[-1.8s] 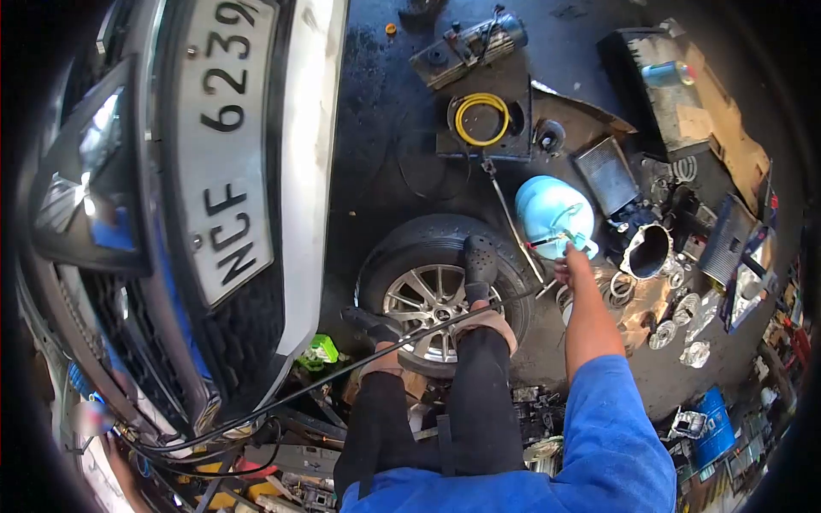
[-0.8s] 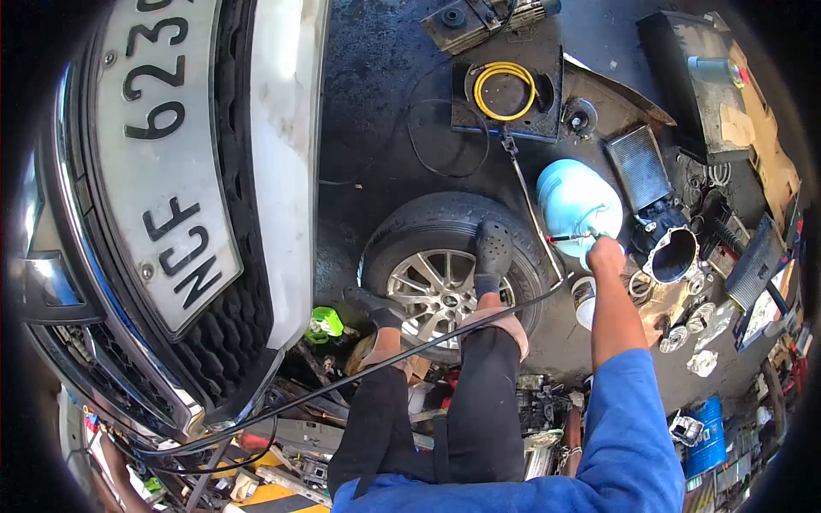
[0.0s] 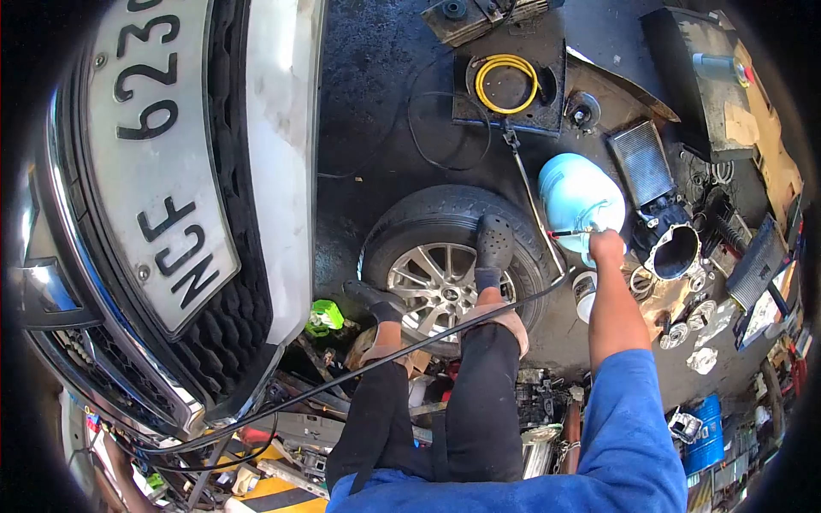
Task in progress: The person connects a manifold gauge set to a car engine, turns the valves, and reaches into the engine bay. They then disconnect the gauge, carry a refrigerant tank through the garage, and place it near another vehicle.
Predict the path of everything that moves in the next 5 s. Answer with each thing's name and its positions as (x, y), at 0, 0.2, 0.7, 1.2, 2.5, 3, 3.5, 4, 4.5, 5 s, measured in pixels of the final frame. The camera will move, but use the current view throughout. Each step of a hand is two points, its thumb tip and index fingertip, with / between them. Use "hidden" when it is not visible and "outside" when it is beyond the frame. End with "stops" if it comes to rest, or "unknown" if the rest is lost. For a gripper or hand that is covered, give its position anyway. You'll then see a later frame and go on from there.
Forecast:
light blue refrigerant tank: (582, 204) (582, 204) (582, 203) (582, 203) (174, 487) hidden hidden hidden hidden hidden
left hand: (108, 419)/(120, 416) (109, 419)/(118, 415) (113, 420)/(114, 412) (118, 423)/(120, 418) (96, 401)/(100, 397) (66, 299)/(70, 297) (95, 257)/(98, 252) (97, 258)/(98, 253) stops
right hand: (595, 221)/(589, 239) (595, 222)/(586, 246) (596, 225)/(589, 232) (574, 259)/(578, 252) unknown

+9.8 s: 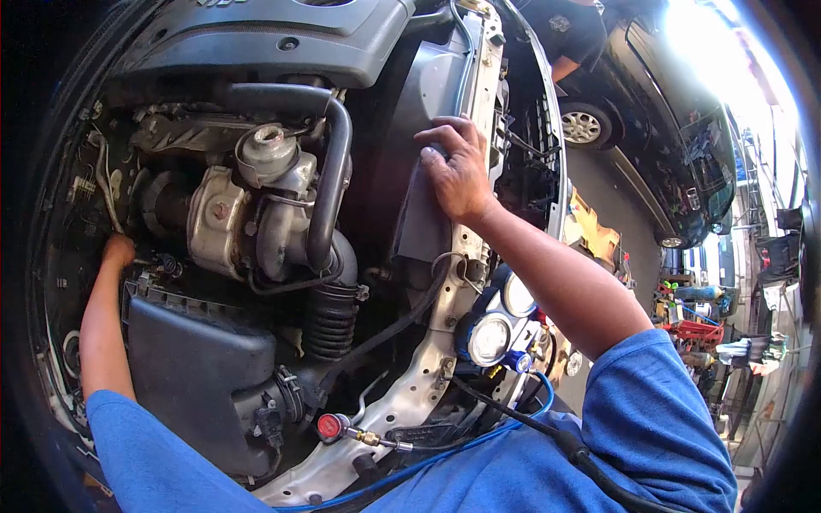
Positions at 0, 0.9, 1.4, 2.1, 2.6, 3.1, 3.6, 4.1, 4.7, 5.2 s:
right hand: (427, 154)/(423, 136) (427, 154)/(422, 137) (429, 154)/(424, 137) (428, 153)/(424, 137) (428, 153)/(422, 137) (427, 153)/(422, 136) (431, 154)/(431, 136) (458, 156)/(464, 129) unknown

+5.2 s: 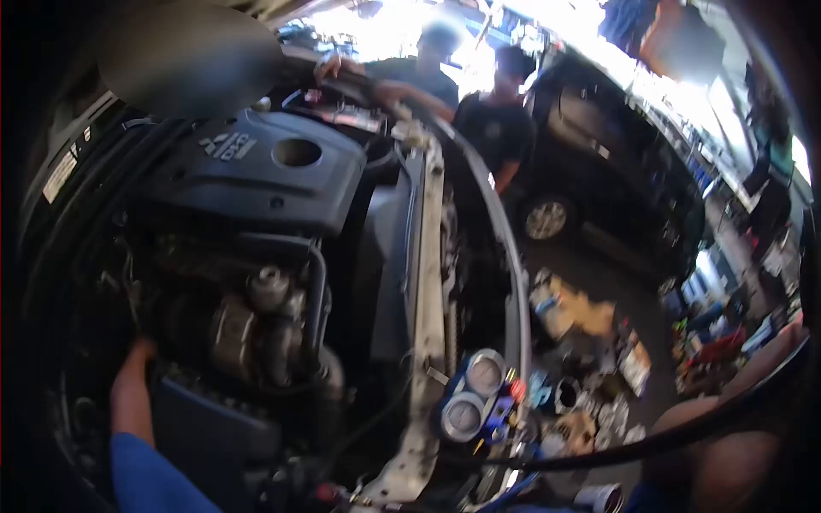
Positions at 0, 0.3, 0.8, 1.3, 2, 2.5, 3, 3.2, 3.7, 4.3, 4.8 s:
right hand: (709, 470)/(759, 401) (671, 460)/(714, 418) (519, 440)/(517, 412) (509, 443)/(498, 425) (507, 444)/(498, 425) (505, 444)/(498, 425) (492, 442)/(483, 429) (494, 442)/(486, 429) (502, 446)/(493, 427) (501, 449)/(495, 427) (508, 445)/(494, 426)

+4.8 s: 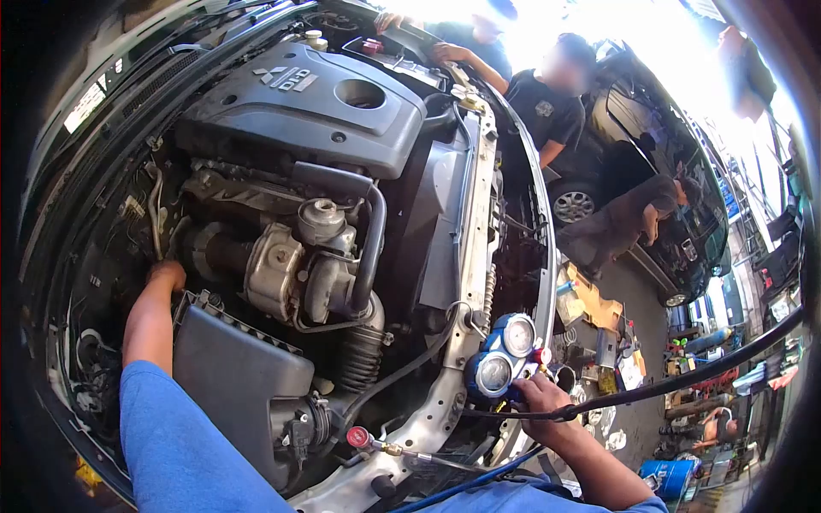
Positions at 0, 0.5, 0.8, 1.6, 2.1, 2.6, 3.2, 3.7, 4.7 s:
left hand: (174, 282)/(173, 279) (194, 277)/(180, 274) (181, 242)/(175, 252) (212, 266)/(196, 280) stops
right hand: (527, 406)/(518, 384) (527, 406)/(521, 390) (530, 404)/(530, 395) (535, 395)/(529, 383) (537, 396)/(526, 384) (541, 398)/(530, 384) (533, 404)/(527, 393) stops

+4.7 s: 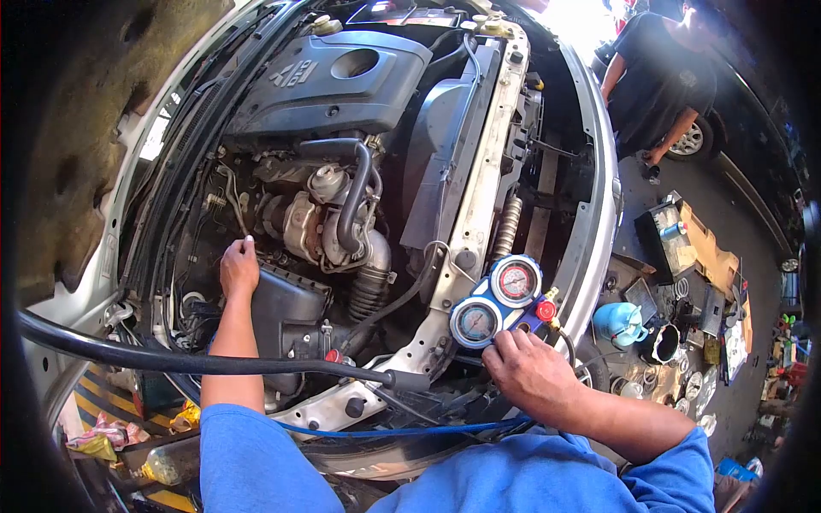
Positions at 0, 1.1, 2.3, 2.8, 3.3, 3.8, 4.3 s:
right hand: (503, 371)/(498, 356) (503, 367)/(505, 356) (492, 366)/(506, 351) (495, 370)/(507, 351) (496, 366)/(515, 352) (489, 367)/(513, 353) (493, 367)/(507, 350)

